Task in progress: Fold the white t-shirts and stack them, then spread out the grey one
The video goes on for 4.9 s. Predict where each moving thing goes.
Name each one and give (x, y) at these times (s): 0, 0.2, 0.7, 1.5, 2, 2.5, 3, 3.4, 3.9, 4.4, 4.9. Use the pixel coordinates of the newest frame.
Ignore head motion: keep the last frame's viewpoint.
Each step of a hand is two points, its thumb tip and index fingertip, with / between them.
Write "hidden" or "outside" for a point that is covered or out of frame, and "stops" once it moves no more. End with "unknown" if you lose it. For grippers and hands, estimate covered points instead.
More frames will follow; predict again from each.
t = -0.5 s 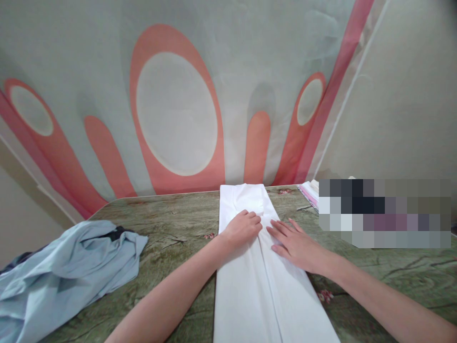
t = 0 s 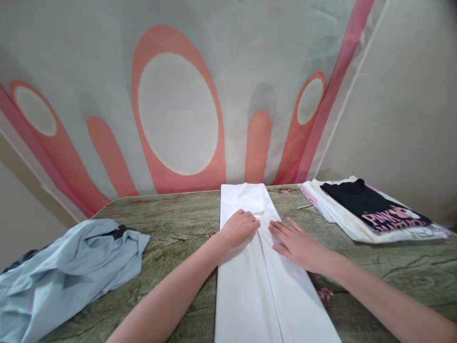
white t-shirt: (261, 267) (261, 266) (260, 266) (251, 258) (254, 258) (253, 259) (255, 260) (253, 261) (254, 259) (253, 258) (251, 247)
left hand: (255, 229)/(255, 230) (255, 229)/(262, 224) (255, 228)/(257, 225) (249, 226)/(242, 210) (238, 217)/(237, 207) (239, 220)/(237, 208) (240, 210)/(238, 214) (230, 205)/(230, 208) (226, 205)/(227, 204) (218, 205)/(218, 205) (225, 206)/(226, 204)
right hand: (274, 246)/(268, 228) (269, 255)/(258, 236) (271, 265)/(257, 242) (271, 266)/(261, 256) (266, 212)/(264, 212) (261, 219)/(254, 220) (261, 210)/(260, 207) (255, 219)/(251, 219) (239, 229)/(237, 234) (236, 227)/(229, 226) (252, 191)/(249, 191)

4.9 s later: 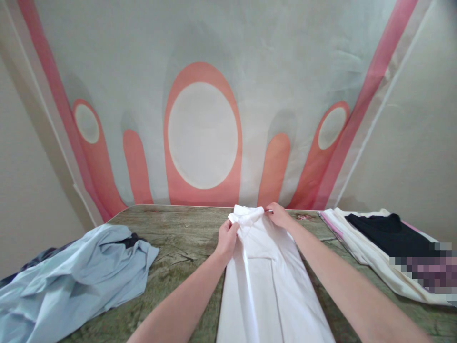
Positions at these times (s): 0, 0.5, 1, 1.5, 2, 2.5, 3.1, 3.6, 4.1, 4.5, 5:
white t-shirt: (266, 279) (265, 277) (265, 279) (265, 281) (265, 282) (263, 276) (263, 277) (264, 277) (263, 279) (265, 284) (266, 289)
left hand: (240, 227)/(241, 224) (236, 224)/(236, 223) (234, 230)/(231, 215) (230, 219)/(227, 221) (218, 229)/(221, 229) (246, 216)/(247, 214) (243, 218)/(240, 219) (260, 226)/(267, 219) (265, 227)/(257, 216) (269, 239)/(262, 224) (266, 244)/(263, 231)
right hand: (267, 213)/(264, 212) (263, 212)/(265, 212) (266, 219)/(264, 221) (262, 223)/(260, 219) (262, 224)/(261, 218) (276, 220)/(268, 214) (270, 219)/(268, 215) (271, 220)/(267, 216) stops

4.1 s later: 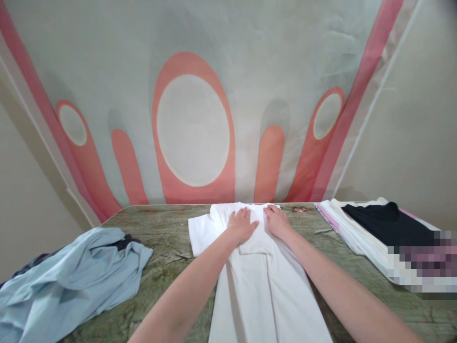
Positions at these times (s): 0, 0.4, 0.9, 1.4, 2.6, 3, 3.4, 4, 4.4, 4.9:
white t-shirt: (260, 275) (261, 281) (262, 285) (262, 291) (265, 301) (264, 300) (263, 300) (265, 302) stops
left hand: (260, 223)/(252, 212) (264, 235)/(257, 221) (261, 241)/(258, 227) (269, 264)/(269, 245) (249, 262)/(252, 251) (264, 258)/(264, 259) (263, 255)/(263, 257) stops
right hand: (269, 217)/(264, 211) (269, 216)/(265, 210) (269, 217)/(265, 211) (269, 217)/(265, 211) (276, 245)/(270, 234) (277, 244)/(271, 233) (277, 245)/(270, 234) (278, 249)/(274, 245) (273, 262)/(277, 270) (270, 264)/(274, 266)

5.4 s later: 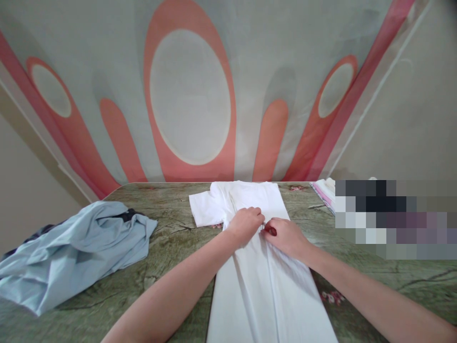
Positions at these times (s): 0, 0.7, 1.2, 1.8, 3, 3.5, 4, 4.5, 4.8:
white t-shirt: (261, 261) (259, 260) (259, 256) (254, 248) (255, 244) (255, 246) (258, 249) (260, 255) (260, 254)
left hand: (259, 223)/(259, 225) (249, 227)/(249, 228) (267, 228)/(253, 221) (246, 216)/(241, 210) (261, 179)/(261, 186) (229, 198)/(233, 191) (239, 205)/(235, 194) (240, 206)/(240, 200) (250, 211)/(245, 201)
right hand: (267, 232)/(268, 235) (272, 224)/(264, 213) (271, 225)/(265, 213) (240, 202)/(235, 197) unknown

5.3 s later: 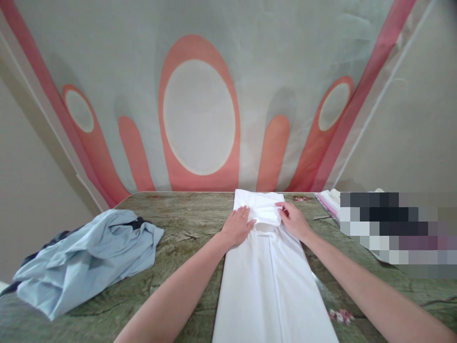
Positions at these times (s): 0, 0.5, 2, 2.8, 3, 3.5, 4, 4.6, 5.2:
left hand: (255, 221)/(251, 210) (255, 224)/(252, 211) (263, 222)/(261, 211) (259, 235)/(270, 229) (259, 239)/(273, 229) (264, 230)/(263, 218) (257, 211)/(260, 207) unknown
right hand: (280, 211)/(275, 206) (281, 215)/(275, 212) (280, 213)/(277, 204) (283, 199)/(280, 194) (282, 202)/(281, 196) (283, 199)/(283, 193) (280, 207)/(284, 195) (283, 212)/(279, 204) (286, 241)/(272, 232)

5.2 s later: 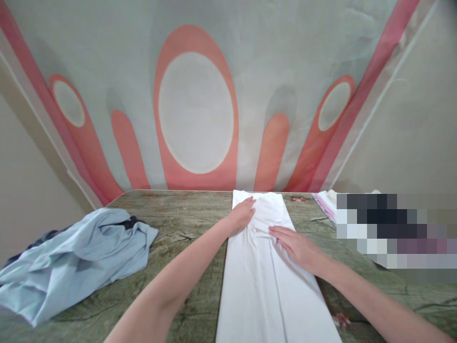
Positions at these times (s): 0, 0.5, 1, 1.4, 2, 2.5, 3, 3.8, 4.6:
left hand: (255, 209)/(257, 202) (250, 238)/(249, 221) (251, 240)/(249, 221) (255, 250)/(251, 222) (255, 253)/(255, 225) (255, 253)/(256, 227) (254, 252)/(255, 229) (255, 246)/(259, 231) (259, 230)/(261, 228)
right hand: (283, 241)/(269, 233) (285, 234)/(278, 234) (283, 233)/(280, 232) (284, 232)/(281, 233) (280, 228)/(276, 231) (280, 204)/(281, 205) (272, 204)/(268, 201) (272, 234)/(265, 232) (280, 204)/(280, 204)

